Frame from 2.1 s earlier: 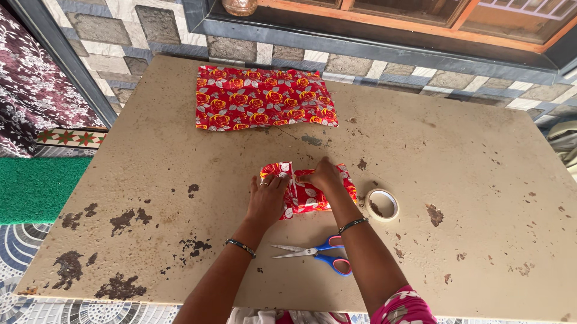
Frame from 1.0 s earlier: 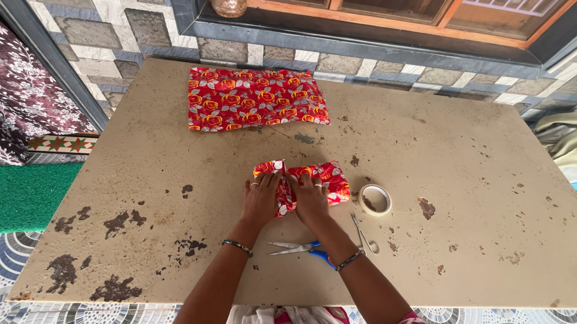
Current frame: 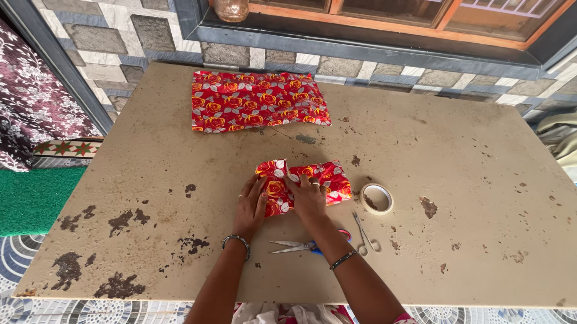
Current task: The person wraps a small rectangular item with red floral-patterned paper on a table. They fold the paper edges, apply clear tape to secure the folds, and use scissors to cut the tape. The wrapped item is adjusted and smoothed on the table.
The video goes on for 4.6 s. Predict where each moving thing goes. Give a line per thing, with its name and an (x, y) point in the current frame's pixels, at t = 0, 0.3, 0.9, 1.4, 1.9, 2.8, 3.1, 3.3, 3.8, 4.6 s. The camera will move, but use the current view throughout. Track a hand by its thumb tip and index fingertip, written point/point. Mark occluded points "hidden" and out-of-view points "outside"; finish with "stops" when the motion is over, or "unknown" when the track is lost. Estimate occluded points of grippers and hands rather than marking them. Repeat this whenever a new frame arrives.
roll of clear tape: (377, 199) (377, 199) (377, 199) (377, 199) (377, 199) (377, 199) (377, 199) (377, 199) (377, 199) (369, 186)
left hand: (263, 192)/(262, 176) (268, 195)/(263, 177) (265, 197)/(258, 173) (267, 197)/(258, 170) (265, 193)/(261, 171) (269, 194)/(264, 173) (265, 194)/(264, 173) (266, 194)/(264, 173) (266, 193)/(264, 174) (255, 188)/(250, 177)
right hand: (299, 195)/(285, 177) (296, 196)/(283, 178) (291, 197)/(283, 180) (303, 193)/(291, 172) (304, 194)/(292, 177) (288, 187)/(283, 168) (268, 198)/(279, 174) (265, 202)/(280, 173) (332, 188)/(332, 175) (364, 201)/(368, 194)

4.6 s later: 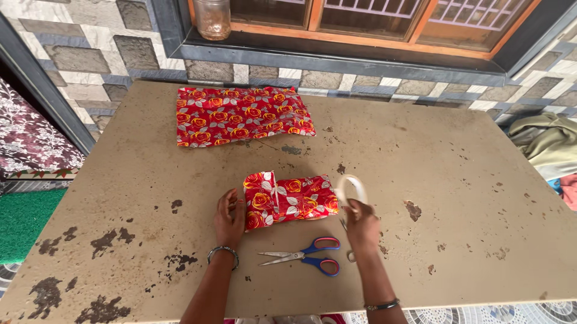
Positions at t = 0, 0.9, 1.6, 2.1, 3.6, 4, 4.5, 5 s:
roll of clear tape: (352, 193) (292, 201) (292, 203) (292, 220) (280, 226) (263, 222) (257, 232) (269, 264)
left hand: (240, 201)/(234, 190) (275, 213)/(273, 208) (282, 232)/(281, 223) (294, 256)/(270, 230) (296, 253)/(289, 244) (281, 242)/(277, 233) (284, 244)/(278, 226) (288, 254)/(288, 241)
right hand: (348, 207)/(351, 200) (292, 215)/(293, 202) (296, 219)/(290, 210) (312, 219)/(311, 212) (308, 250)/(308, 242) (296, 264)/(298, 259) (314, 255)/(322, 247) (307, 216)/(304, 207)

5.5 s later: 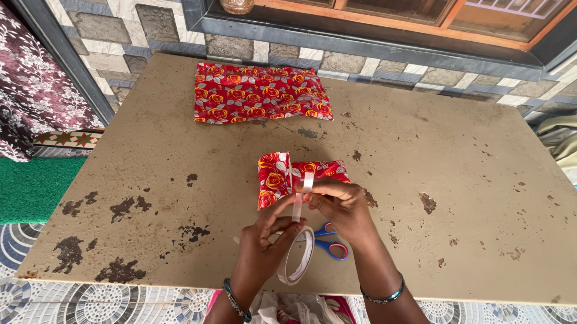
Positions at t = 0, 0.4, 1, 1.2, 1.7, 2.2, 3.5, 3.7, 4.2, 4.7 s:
roll of clear tape: (296, 255) (289, 264) (285, 231) (284, 226) (262, 266) (264, 233) (284, 233) stops
blue-handled scissors: (317, 239) (317, 239) (317, 239) (309, 234) (313, 235) (341, 221) (323, 219) stops
left hand: (297, 229)/(291, 197) (292, 230)/(296, 221) (273, 229)/(283, 210) (272, 235)/(278, 221) (232, 243)/(236, 227) (248, 224)/(257, 200) (283, 236)/(292, 208) (285, 237)/(293, 209) (286, 237)/(293, 208) (283, 238)/(288, 205)
right hand: (311, 199)/(302, 188) (313, 199)/(309, 191) (334, 249)/(332, 231) (336, 249)/(331, 228) (340, 247)/(343, 229) (362, 242)/(363, 223) (352, 231)/(345, 208) stops

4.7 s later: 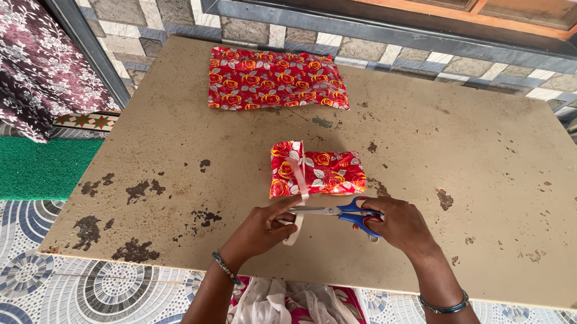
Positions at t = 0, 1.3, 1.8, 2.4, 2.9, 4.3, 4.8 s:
roll of clear tape: (293, 227) (219, 185) stops
blue-handled scissors: (337, 212) (301, 236) (312, 239) (312, 239) (306, 237) (314, 232) (315, 233)
piece of clear tape: hidden (275, 185) (316, 230) (311, 221) (294, 209) stops
left hand: (294, 229)/(301, 196) (272, 199)/(276, 193) (304, 243)/(310, 238) (302, 235)/(305, 229) (283, 218)/(287, 217) (285, 208)/(288, 211) (285, 211)/(288, 213)
right hand: (366, 222)/(361, 203) (326, 235)/(325, 231) (328, 222)/(316, 218) (324, 227)/(329, 210) (327, 254)/(326, 236) (332, 257)/(321, 268) (330, 260)/(324, 272)

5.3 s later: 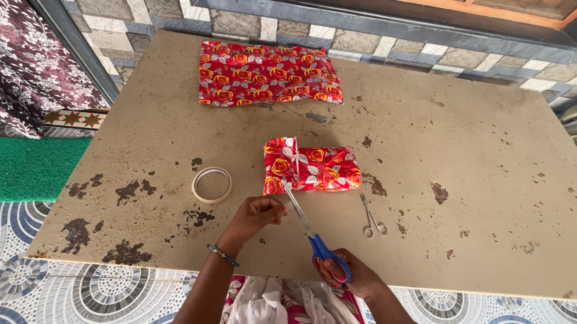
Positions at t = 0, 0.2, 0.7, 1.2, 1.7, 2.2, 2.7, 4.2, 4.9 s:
blue-handled scissors: (311, 234) (310, 235) (327, 238) (339, 229) (339, 224) stops
piece of clear tape: (288, 206) (287, 206) (283, 202) (288, 207) (307, 238) (330, 221) (325, 226) hidden hidden
left hand: (281, 211)/(284, 213) (281, 211)/(284, 213) (274, 208)/(278, 210) (280, 220)/(285, 215) (299, 243)/(304, 239) (259, 197)/(258, 189) (280, 186)/(278, 163) (278, 185)/(277, 178) (280, 189)/(278, 176)
right hand: (326, 257)/(321, 271) (333, 262)/(321, 277) (333, 265)/(337, 260) (361, 241)/(360, 233) (312, 239)/(309, 235) (334, 222)/(332, 216) (328, 230)/(327, 224) (282, 187)/(281, 182) (287, 190)/(282, 182)

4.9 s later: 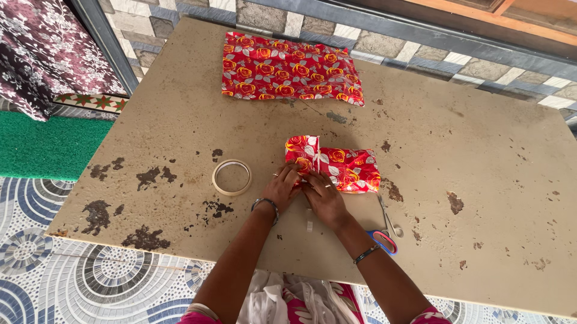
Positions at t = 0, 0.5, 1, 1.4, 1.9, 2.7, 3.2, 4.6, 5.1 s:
small red floral wrapped package: (332, 167) (331, 167) (334, 164) (335, 164) (333, 166) (333, 168) (334, 172) (297, 174) (284, 174)
piece of clear tape: (309, 225) (309, 225) (309, 225) (309, 225) (309, 225) (309, 225) (307, 228) hidden (270, 199)
left hand: (299, 189)/(298, 175) (298, 188)/(298, 171) (300, 188)/(300, 172) (301, 188)/(299, 174) (301, 189)/(300, 174) (299, 191)/(299, 176) (305, 195)/(300, 176) (288, 160)/(274, 160) (287, 153)/(281, 148)
right hand: (307, 191)/(303, 183) (308, 190)/(305, 177) (306, 184)/(311, 173) (308, 181)/(310, 177) (307, 180)/(311, 175) (313, 219)/(319, 220) (306, 228)/(315, 229) (321, 163)/(322, 164) (276, 208)/(278, 204)

